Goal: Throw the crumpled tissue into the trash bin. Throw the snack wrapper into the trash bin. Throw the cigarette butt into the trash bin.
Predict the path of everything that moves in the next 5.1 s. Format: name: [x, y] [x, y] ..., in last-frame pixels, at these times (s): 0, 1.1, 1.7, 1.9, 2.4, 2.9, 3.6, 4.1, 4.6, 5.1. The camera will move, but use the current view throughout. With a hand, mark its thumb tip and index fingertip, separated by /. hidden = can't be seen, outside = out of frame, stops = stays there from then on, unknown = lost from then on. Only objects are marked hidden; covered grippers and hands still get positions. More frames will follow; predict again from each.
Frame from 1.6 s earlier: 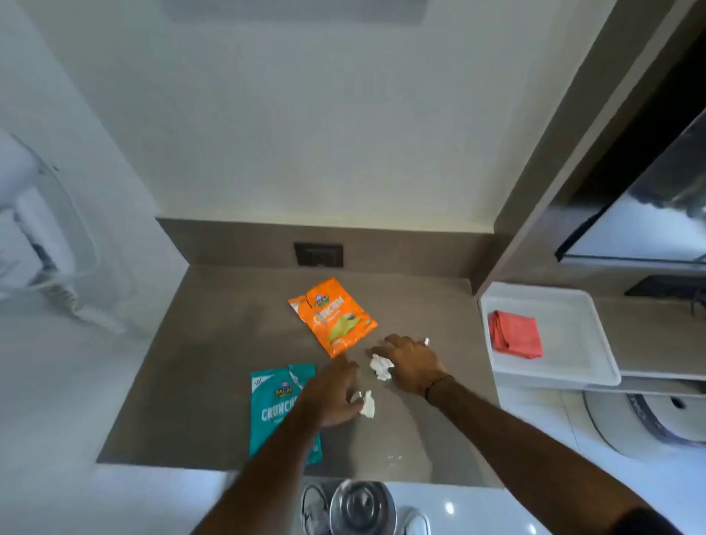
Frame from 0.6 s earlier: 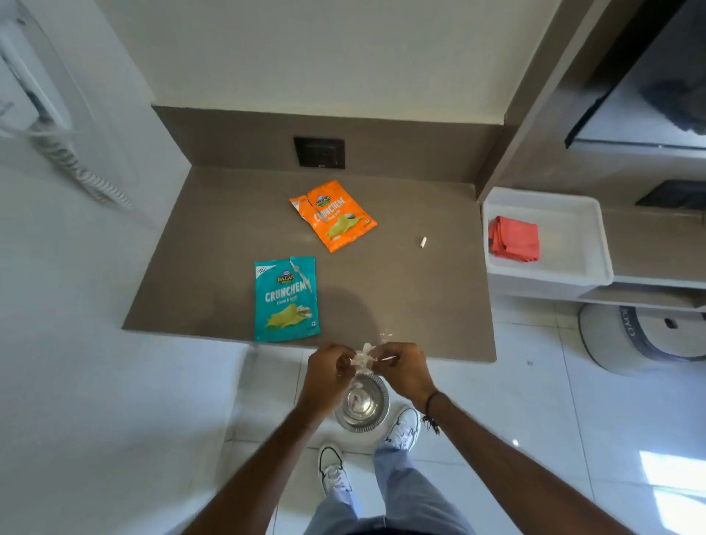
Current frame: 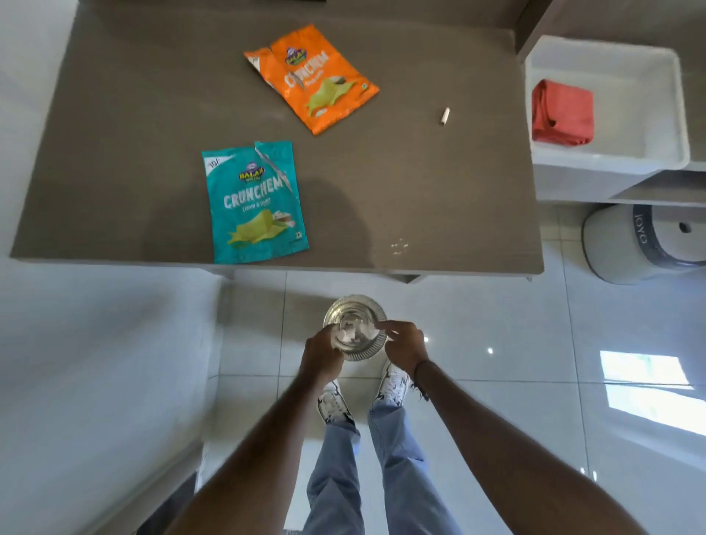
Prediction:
teal snack wrapper: [255, 203] [271, 217] [330, 115] [336, 129] [322, 178] [346, 257] [365, 329] [353, 349] [347, 350] [347, 350]
orange snack wrapper: [312, 79] [312, 79] [312, 79] [291, 7] [339, 79] [358, 200] [356, 323] [348, 338] [352, 332] [352, 332]
left hand: [330, 352]/[336, 325] [235, 196]/[206, 191] [262, 75]/[255, 80] [275, 80]/[267, 97] [289, 132]/[291, 110] [314, 236]/[311, 232] [334, 330]/[337, 325] [330, 345]/[333, 338] [333, 219]/[323, 193] [331, 207]/[310, 164]
right hand: [394, 346]/[376, 332] [265, 182]/[276, 175] [313, 29]/[323, 24] [323, 56]/[336, 43] [347, 128]/[343, 123] [407, 232]/[412, 220] [393, 327]/[386, 330] [395, 346]/[389, 339] [420, 219]/[412, 216] [442, 109]/[439, 108]

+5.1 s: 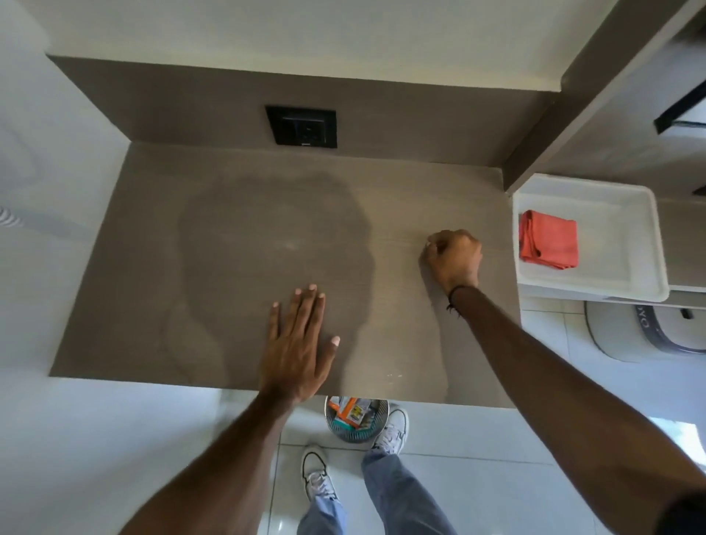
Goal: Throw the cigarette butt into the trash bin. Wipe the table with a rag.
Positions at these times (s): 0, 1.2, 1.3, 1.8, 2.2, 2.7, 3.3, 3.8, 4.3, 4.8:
folded red rag: [548, 239] [548, 239] [548, 239] [548, 239] [557, 240] [569, 247] [452, 304] stops
left hand: [332, 336]/[315, 294] [331, 338]/[315, 297] [335, 337]/[320, 300] [480, 272]/[467, 247] [546, 232]/[548, 214] [566, 237]/[558, 225] [438, 306]/[432, 302] [405, 419]/[410, 419] [326, 438]/[328, 439] [338, 426]/[322, 427]
right hand: [435, 247]/[432, 242] [420, 429]/[423, 438] [445, 420]/[445, 424] [567, 290]/[574, 287] [582, 243]/[595, 242] [599, 229]/[599, 236] [464, 287]/[478, 270] [441, 420]/[449, 425] [381, 433]/[388, 432] [377, 430]/[377, 436]

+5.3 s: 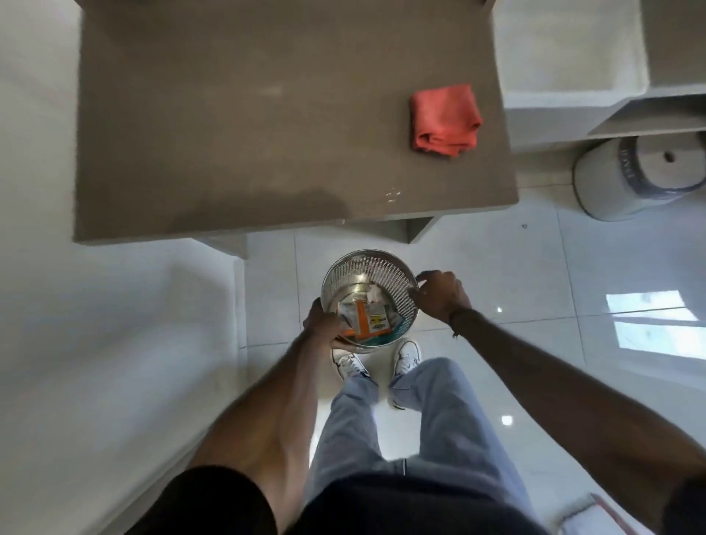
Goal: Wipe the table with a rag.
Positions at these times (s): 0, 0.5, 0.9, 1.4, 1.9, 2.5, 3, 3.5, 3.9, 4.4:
folded red rag: [446, 119] [440, 119] [429, 121] [384, 215] [408, 170] [422, 167] stops
round metal trash bin: [368, 299] [354, 289] [353, 273] [349, 274] [346, 276] [359, 274] [366, 287] stops
left hand: [353, 306]/[344, 308] [329, 299]/[316, 298] [327, 270]/[319, 282] [324, 269]/[317, 280] [318, 279]/[309, 280] [331, 282]/[329, 275] [354, 288]/[357, 290] [344, 307]/[345, 299] [337, 283]/[345, 275] [402, 177]/[391, 166]
right hand: [411, 289]/[415, 284] [441, 164]/[451, 109] [429, 140]/[430, 101] [387, 224]/[382, 210] [407, 170]/[411, 161] [403, 272]/[411, 269] [395, 292]/[389, 288] [386, 297]/[383, 293] [386, 275]/[380, 275] [432, 180]/[457, 155]

